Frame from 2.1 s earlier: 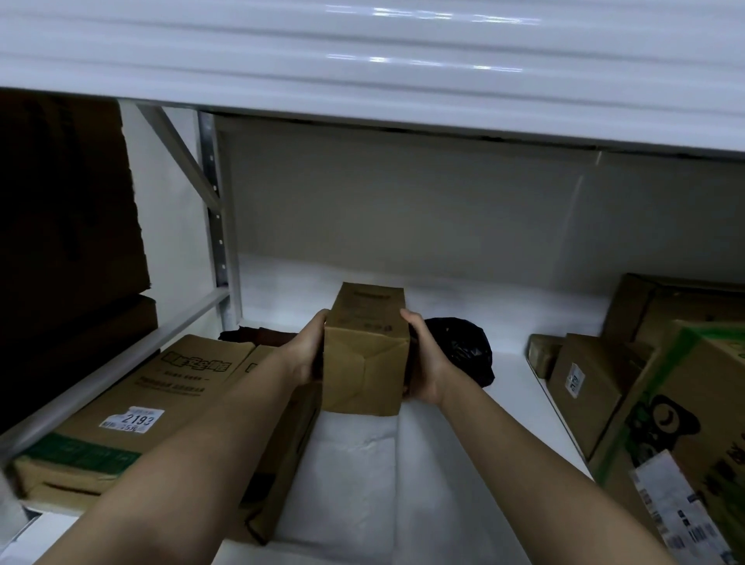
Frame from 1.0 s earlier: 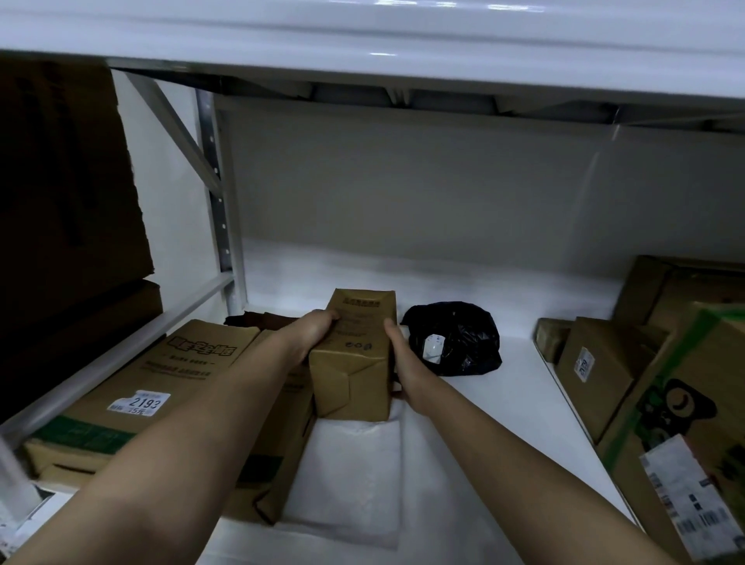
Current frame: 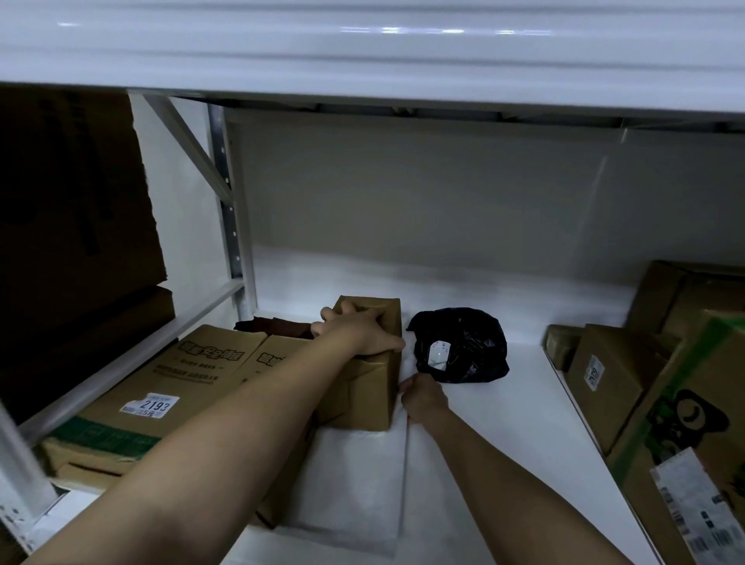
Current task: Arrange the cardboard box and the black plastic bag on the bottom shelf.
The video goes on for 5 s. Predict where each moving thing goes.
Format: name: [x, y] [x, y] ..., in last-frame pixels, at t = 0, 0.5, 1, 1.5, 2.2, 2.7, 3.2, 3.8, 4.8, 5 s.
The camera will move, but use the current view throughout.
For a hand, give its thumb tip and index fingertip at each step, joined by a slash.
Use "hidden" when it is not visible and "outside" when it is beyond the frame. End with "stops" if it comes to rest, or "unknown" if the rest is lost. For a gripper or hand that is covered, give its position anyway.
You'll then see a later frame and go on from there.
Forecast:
black plastic bag parcel: [459, 345] [459, 345] [464, 339] [468, 328] [493, 322] [499, 329] [582, 436] outside [312, 524] [319, 518]
left hand: [398, 344]/[379, 310] [402, 350]/[376, 311] [430, 329]/[416, 296] [432, 328]/[423, 293] [463, 326]/[466, 294] [461, 279]/[466, 280] [478, 346]/[491, 327] [399, 427]/[375, 350] [325, 474]/[329, 425] [328, 473]/[326, 433]
right hand: [410, 392]/[399, 391] [418, 376]/[422, 382] [473, 336]/[514, 339] [479, 329]/[496, 325] [526, 301]/[532, 304] [545, 287]/[534, 319] [535, 364]/[514, 372] [488, 417]/[478, 370] [403, 458]/[381, 451] [400, 452]/[381, 447]

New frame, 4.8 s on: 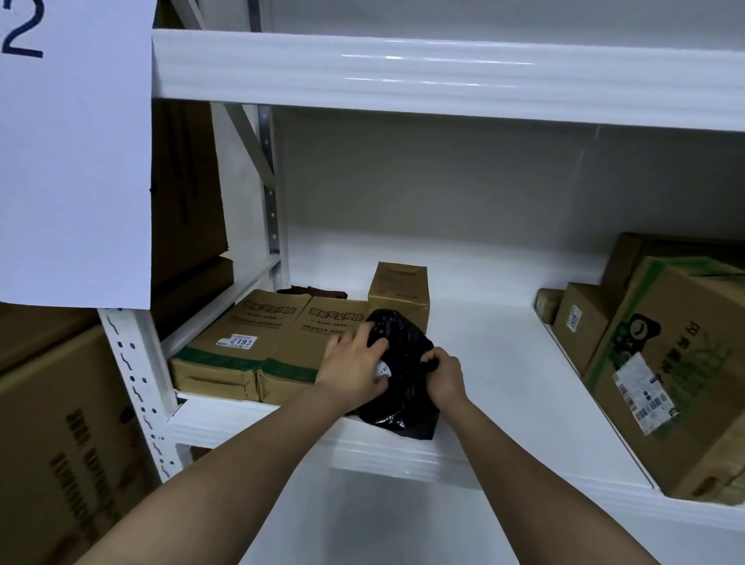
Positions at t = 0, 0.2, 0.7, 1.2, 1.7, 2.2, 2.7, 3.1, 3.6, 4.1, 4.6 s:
black plastic bag parcel: [399, 375] [400, 378] [406, 384] [404, 379] [394, 379] [397, 389] [387, 386] [388, 389] [397, 383] stops
left hand: [386, 374]/[384, 344] [387, 373]/[380, 352] [389, 378]/[377, 366] [378, 381]/[383, 347] [365, 399]/[374, 380] [397, 360]/[395, 329] [383, 394]/[378, 350] [387, 342]/[378, 347] [429, 314]/[424, 325] [500, 334]/[497, 331] [567, 337]/[556, 329]
right hand: [435, 372]/[420, 364] [432, 369]/[417, 366] [407, 361]/[407, 355] [412, 381]/[410, 358] [394, 365]/[408, 349] [413, 349]/[422, 340] [385, 379]/[383, 355] [403, 351]/[399, 358] [468, 329]/[458, 334] [546, 339]/[530, 342] [604, 309]/[592, 312]

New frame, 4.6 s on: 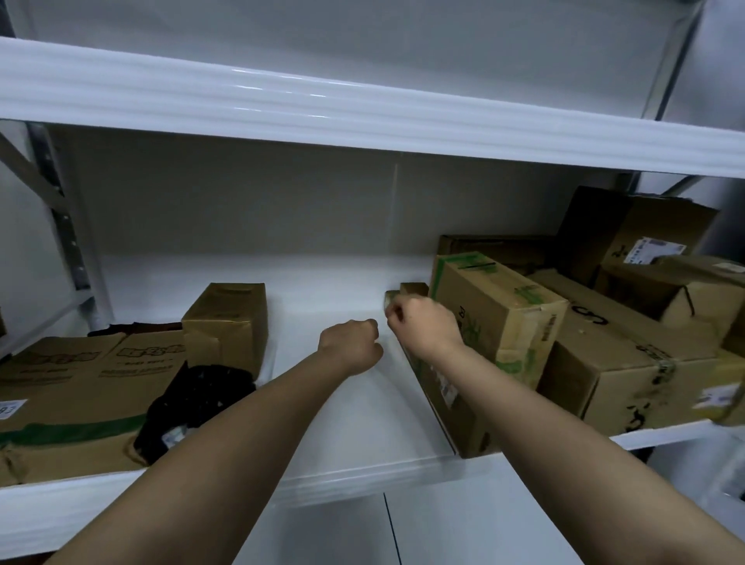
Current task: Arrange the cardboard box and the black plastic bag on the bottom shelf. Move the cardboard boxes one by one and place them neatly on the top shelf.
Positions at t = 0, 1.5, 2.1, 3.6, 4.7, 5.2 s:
green-striped cardboard box with cat logo: [495, 340] [448, 363] [370, 341] [381, 336] [373, 365] [366, 352]
left hand: [374, 336]/[370, 330] [514, 283]/[453, 274] [405, 305]/[345, 332] [319, 419]/[299, 330] [319, 398]/[321, 368] [335, 379]/[328, 376]
right hand: [395, 306]/[391, 310] [524, 287]/[505, 312] [386, 408]/[369, 341] [534, 308]/[479, 337] [520, 346]/[476, 354] [564, 347]/[492, 341]

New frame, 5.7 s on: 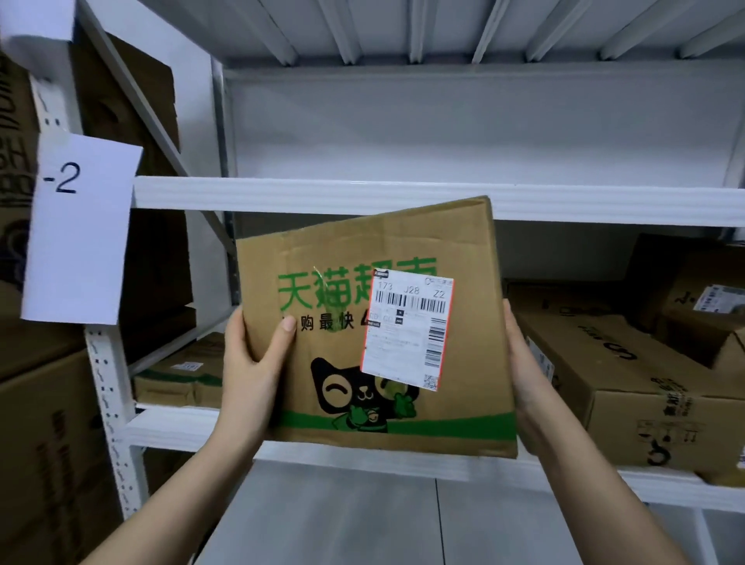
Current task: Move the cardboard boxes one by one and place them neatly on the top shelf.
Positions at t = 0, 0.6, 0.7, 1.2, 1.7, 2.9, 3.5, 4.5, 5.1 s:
green-striped cardboard box with cat logo: [378, 328] [380, 166] [381, 151] [352, 43] [288, 69] [223, 136] [232, 136] [237, 141] [241, 135]
left hand: [291, 317]/[268, 294] [204, 81]/[178, 59] [221, 68]/[181, 43] [314, 3]/[295, 45] [232, 38]/[243, 70] [198, 118]/[181, 69] [212, 123]/[185, 74] [195, 117]/[188, 101] [216, 111]/[218, 108]
right hand: [493, 301]/[448, 318] [413, 143]/[432, 142] [407, 121]/[431, 120] [327, 40]/[395, 0] [249, 66]/[285, 37] [185, 171]/[198, 152] [184, 174]/[194, 148] [188, 169]/[202, 157] [254, 133]/[261, 133]

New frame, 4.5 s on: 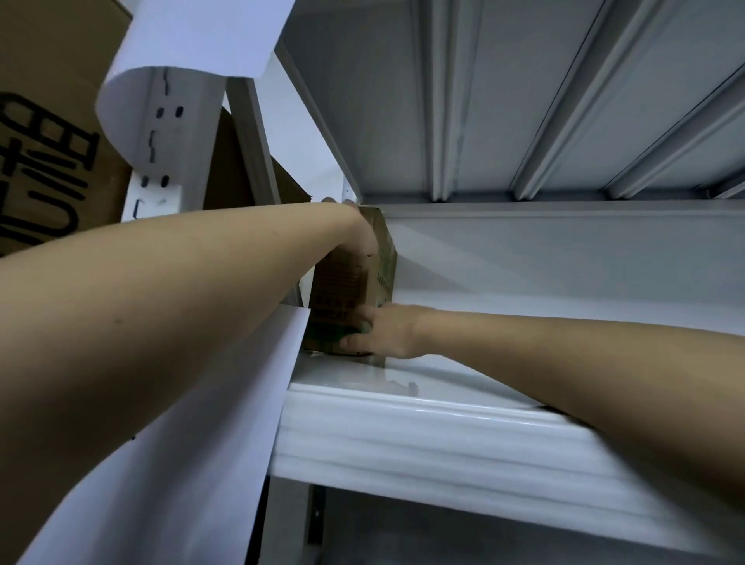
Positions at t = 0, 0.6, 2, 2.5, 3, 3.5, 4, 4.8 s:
left hand: [357, 255]/[345, 233] [430, 245]/[423, 241] unknown
right hand: [336, 336]/[348, 314] [500, 285]/[494, 284] unknown

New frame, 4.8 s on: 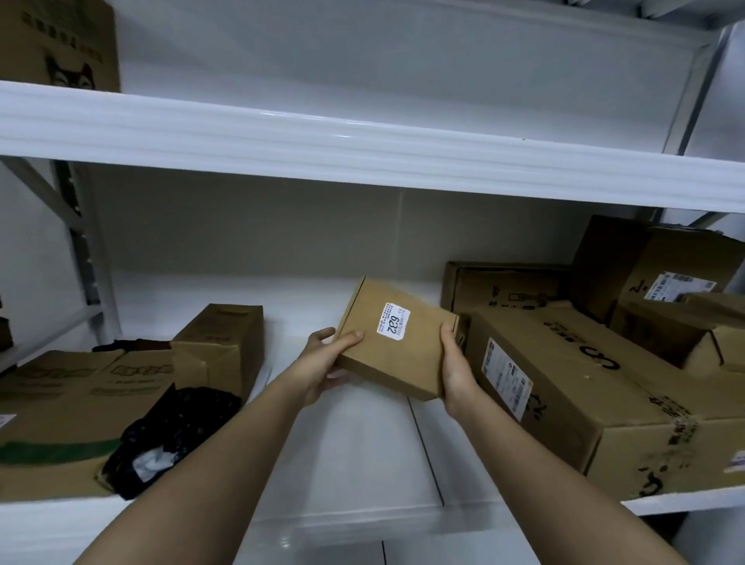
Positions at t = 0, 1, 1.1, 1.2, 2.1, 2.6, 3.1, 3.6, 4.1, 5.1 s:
green-striped cardboard box with cat logo: [58, 44] [58, 44] [58, 44] [58, 44] [58, 44] [58, 44] [58, 44] [58, 44] [41, 45] [84, 55]
small cardboard box labeled 6232: [396, 338] [455, 352] [475, 344] [493, 329] outside outside [45, 5] [42, 28] [51, 50] [55, 55]
left hand: [363, 330]/[339, 329] [418, 324]/[400, 330] [414, 314]/[409, 328] [411, 301]/[412, 316] outside outside outside outside outside outside
right hand: [442, 321]/[423, 330] [491, 326]/[532, 272] [526, 328]/[562, 263] [561, 327]/[559, 253] outside outside outside outside outside/[76, 5] [117, 104]/[97, 110]

